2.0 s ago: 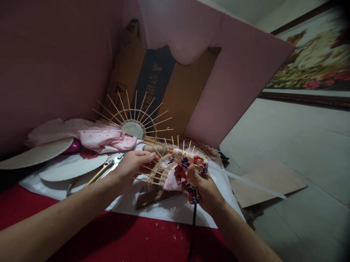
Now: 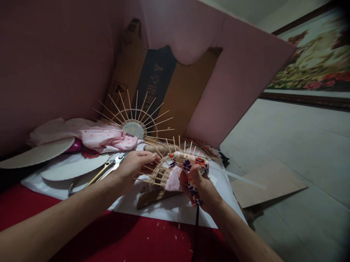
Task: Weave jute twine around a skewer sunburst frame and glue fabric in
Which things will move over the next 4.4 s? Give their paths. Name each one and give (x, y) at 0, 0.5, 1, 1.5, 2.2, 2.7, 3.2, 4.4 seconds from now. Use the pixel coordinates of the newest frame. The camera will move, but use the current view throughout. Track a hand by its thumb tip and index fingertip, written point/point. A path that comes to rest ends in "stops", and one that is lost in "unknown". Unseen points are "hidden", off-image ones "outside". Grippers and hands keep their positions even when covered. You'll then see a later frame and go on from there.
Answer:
right hand: (194, 164)/(182, 182) (196, 167)/(185, 184) (186, 170)/(175, 179) (182, 171)/(178, 171) (177, 174)/(176, 167) (177, 172)/(177, 164) (178, 176)/(178, 168) (175, 179)/(175, 166)

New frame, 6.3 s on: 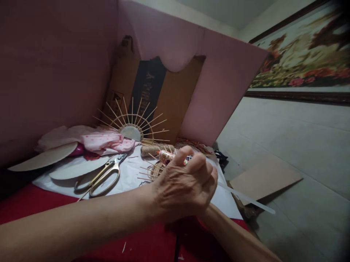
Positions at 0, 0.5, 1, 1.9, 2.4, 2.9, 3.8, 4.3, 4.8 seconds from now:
floral-patterned hot glue gun: (171, 158) (170, 160) (191, 167) (181, 169) (181, 169) (181, 169) (185, 167) stops
left hand: (205, 174)/(215, 169) (207, 178)/(221, 181) (170, 141)/(178, 135) (163, 161)/(164, 163) (161, 159)/(163, 166) (156, 155)/(160, 163) (150, 148)/(153, 161) (146, 146)/(144, 145) (163, 164)/(166, 149)
right hand: (190, 154)/(185, 149) (192, 158)/(190, 144) (178, 168)/(177, 167) (181, 176)/(171, 174) (181, 177)/(173, 179) (181, 176)/(173, 177) (185, 173)/(178, 179) (184, 174)/(177, 181) (185, 178)/(175, 176)

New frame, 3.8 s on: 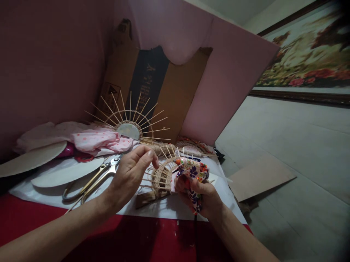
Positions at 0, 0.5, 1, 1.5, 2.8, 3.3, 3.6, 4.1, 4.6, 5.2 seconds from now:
floral-patterned hot glue gun: (193, 173) (192, 173) (196, 174) (198, 173) (200, 169) (200, 168) (197, 170) (195, 171) (197, 171) (192, 171)
twine-woven skewer frame with pink fabric center: (167, 177) (167, 177) (167, 177) (167, 177) (170, 172) (166, 168) (166, 169) (165, 170) (165, 172) (163, 178)
left hand: (154, 152)/(157, 166) (148, 148)/(145, 147) (169, 170)/(171, 152) (155, 153)/(156, 152) (157, 161)/(150, 161) (152, 153)/(146, 155) (153, 159)/(155, 156) (154, 160)/(154, 155) (153, 162)/(157, 153) (153, 163)/(156, 159)
right hand: (194, 180)/(185, 186) (193, 182)/(183, 188) (195, 187)/(182, 182) (198, 184)/(185, 182) (189, 173)/(185, 171) (189, 172)/(187, 169) (184, 177)/(183, 171) (182, 179)/(181, 174) (184, 174)/(182, 170) (181, 175)/(180, 171)

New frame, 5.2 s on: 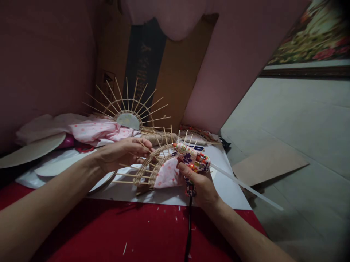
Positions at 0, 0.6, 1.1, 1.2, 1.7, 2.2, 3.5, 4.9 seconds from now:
floral-patterned hot glue gun: (192, 159) (191, 158) (191, 159) (191, 159) (190, 160) (189, 161) (187, 162) (180, 168)
left hand: (150, 152)/(153, 147) (151, 152)/(155, 146) (152, 153)/(153, 150) (152, 152)/(154, 150) (153, 152)/(155, 153) (153, 153)/(155, 154) (153, 152)/(155, 155) (155, 145)/(155, 154)
right hand: (179, 163)/(179, 159) (179, 164)/(178, 158) (179, 164)/(179, 156) (179, 164)/(178, 156) (177, 166)/(178, 155) (176, 168)/(176, 160) (174, 172)/(175, 159) (168, 182)/(167, 164)

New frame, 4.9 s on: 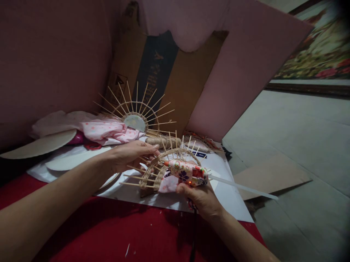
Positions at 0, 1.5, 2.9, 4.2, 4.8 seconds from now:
twine-woven skewer frame with pink fabric center: (163, 173) (163, 173) (163, 178) (166, 182) (166, 182)
left hand: (163, 148)/(162, 157) (160, 143)/(158, 137) (160, 150)/(162, 148) (169, 155)/(168, 159) (165, 153)/(165, 158)
right hand: (175, 185)/(174, 167) (183, 174)/(175, 169) (182, 175)/(175, 170) (191, 172)/(184, 171) (192, 174)/(183, 173)

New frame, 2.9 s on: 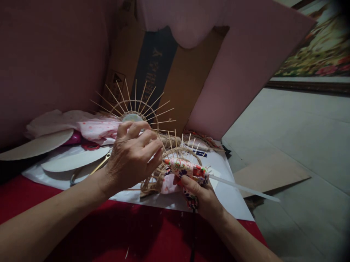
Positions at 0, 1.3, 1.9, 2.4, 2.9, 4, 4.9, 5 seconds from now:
floral-patterned hot glue gun: (189, 173) (192, 171) (193, 171) (193, 168) (193, 169) (197, 168) stops
twine-woven skewer frame with pink fabric center: (163, 178) (166, 183) (166, 183) (166, 183) (166, 183) (169, 179) (173, 173) (173, 173)
left hand: (160, 150)/(162, 148) (169, 155)/(168, 159) (165, 153)/(165, 158) (157, 145)/(161, 147) (145, 133)/(139, 144) (157, 160)/(156, 161) (168, 169)/(166, 166) (168, 170)/(167, 166)
right hand: (182, 176)/(175, 170) (191, 172)/(184, 171) (193, 174)/(183, 173) (194, 168)/(183, 172) (192, 169)/(183, 169) (193, 172)/(185, 169) (193, 167)/(184, 168) (193, 166)/(183, 166)

